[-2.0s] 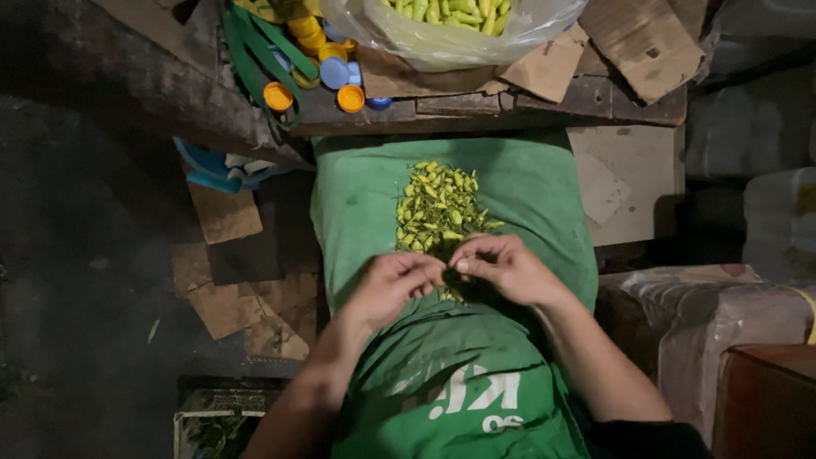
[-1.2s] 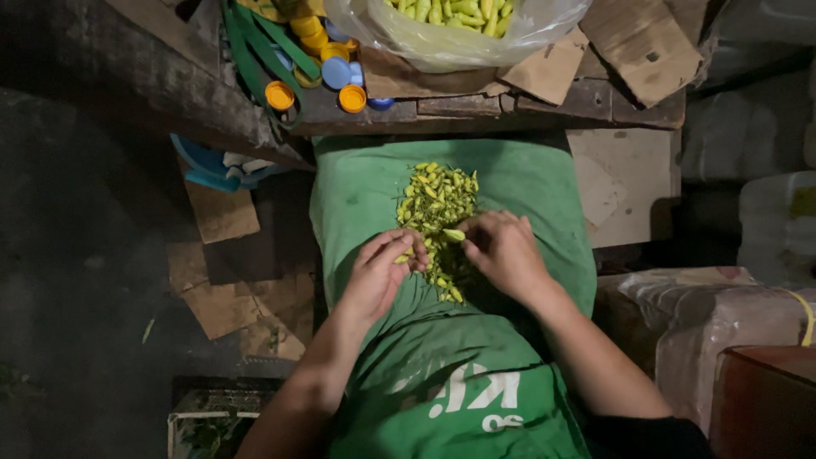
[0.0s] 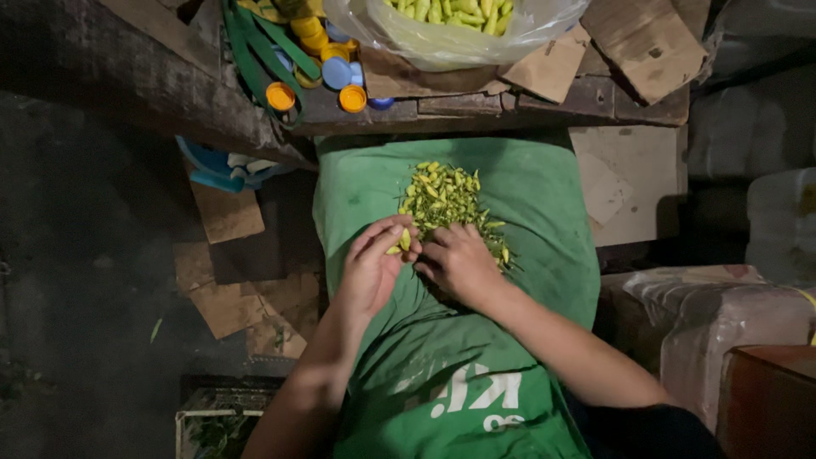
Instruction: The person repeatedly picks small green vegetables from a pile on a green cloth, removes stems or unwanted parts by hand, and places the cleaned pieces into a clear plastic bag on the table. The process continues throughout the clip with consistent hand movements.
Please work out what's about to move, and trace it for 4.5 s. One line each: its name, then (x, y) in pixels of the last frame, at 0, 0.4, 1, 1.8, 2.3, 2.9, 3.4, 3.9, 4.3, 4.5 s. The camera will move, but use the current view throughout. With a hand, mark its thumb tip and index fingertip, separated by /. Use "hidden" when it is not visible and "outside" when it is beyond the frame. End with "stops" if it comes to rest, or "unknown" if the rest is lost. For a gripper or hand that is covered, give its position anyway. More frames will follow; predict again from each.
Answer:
handful of green chili peppers: (400, 244) (398, 243) (409, 246) (413, 253) (407, 248) (417, 251) (409, 246) (408, 250) (399, 249) (416, 248)
small green chili pepper: hidden hidden hidden hidden hidden (444, 256) (431, 240) hidden hidden hidden
left hand: (394, 229)/(408, 219) (391, 230)/(402, 221) (432, 248)/(439, 235) (415, 241)/(423, 234) (406, 239)/(412, 229) (442, 265)/(439, 242) (433, 250)/(434, 237) (415, 243)/(419, 236) (421, 245)/(428, 238) (438, 254)/(439, 241)
right hand: (420, 272)/(421, 253) (438, 269)/(439, 254) (468, 249)/(465, 240) (453, 284)/(449, 274) (451, 290)/(446, 279) (457, 260)/(452, 253) (467, 256)/(459, 239) (458, 282)/(455, 270) (459, 275)/(461, 260) (462, 254)/(457, 241)

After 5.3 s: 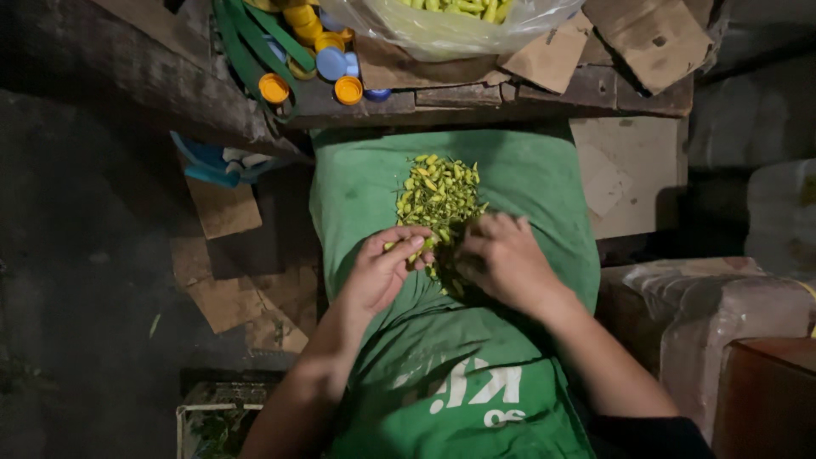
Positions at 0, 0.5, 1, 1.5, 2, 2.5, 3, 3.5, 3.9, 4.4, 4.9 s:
handful of green chili peppers: (405, 250) (397, 249) (401, 248) (421, 249) (419, 256) (422, 255) (425, 254) (413, 247) (413, 255) (412, 256) (413, 248)
small green chili pepper: hidden hidden hidden hidden hidden (478, 254) (453, 257) (438, 244) (422, 247) (421, 249) hidden
small green chili pepper: hidden hidden hidden hidden hidden hidden hidden hidden hidden (495, 268) (467, 246)
left hand: (417, 243)/(426, 236) (420, 246)/(427, 240) (425, 244)/(433, 237) (453, 255)/(452, 246) (418, 236)/(430, 233) (422, 239)/(431, 234) (454, 264)/(451, 253) (430, 242)/(434, 233) (410, 241)/(420, 231) (414, 248)/(418, 239) (435, 251)/(440, 241)
right hand: (470, 273)/(463, 254) (473, 259)/(467, 244) (480, 246)/(475, 229) (464, 246)/(461, 249) (491, 259)/(491, 241) (491, 264)/(489, 249) (469, 263)/(468, 256) (480, 267)/(468, 250) (493, 228)/(489, 214) (493, 245)/(494, 235) (480, 250)/(475, 239)

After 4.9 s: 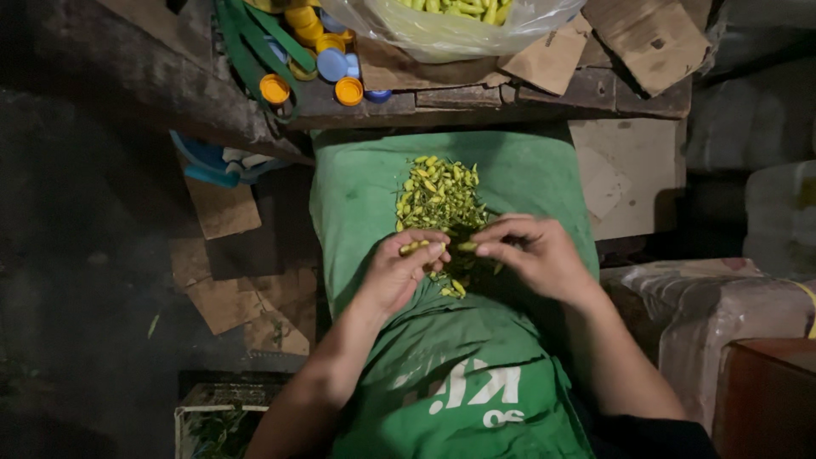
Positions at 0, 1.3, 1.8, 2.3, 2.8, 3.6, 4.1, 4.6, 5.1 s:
handful of green chili peppers: (414, 247) (410, 246) (402, 253) (411, 257) (412, 263) (411, 250) (397, 176) outside hidden
small green chili pepper: (468, 246) (435, 237) hidden hidden hidden hidden hidden hidden hidden
left hand: (436, 251)/(441, 241) (429, 242)/(436, 232) (400, 239)/(408, 231) (412, 244)/(424, 237) (412, 242)/(424, 239) (437, 249)/(442, 243) (430, 167)/(435, 154) outside (403, 217)/(407, 206)
right hand: (482, 250)/(477, 239) (474, 248)/(466, 240) (448, 245)/(445, 232) (441, 247)/(447, 238) (465, 249)/(462, 234) (454, 236)/(450, 241) (483, 248)/(470, 215) (493, 233)/(487, 210) (454, 196)/(452, 179)

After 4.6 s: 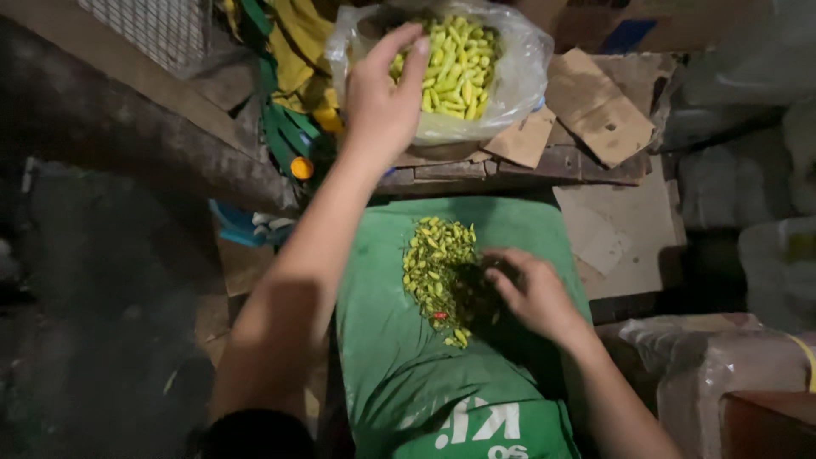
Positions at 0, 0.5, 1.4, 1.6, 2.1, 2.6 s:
small green chili pepper: hidden hidden hidden hidden (464, 269) (452, 286)
left hand: (423, 49)/(417, 31) (408, 258)/(412, 247) (442, 311)/(381, 233) outside (449, 274)/(421, 223) (447, 296)/(446, 282)
right hand: (491, 276)/(486, 254) (456, 240)/(454, 224) (459, 261)/(459, 239) (449, 263)/(451, 243) (475, 270)/(469, 255) (463, 295)/(460, 281)

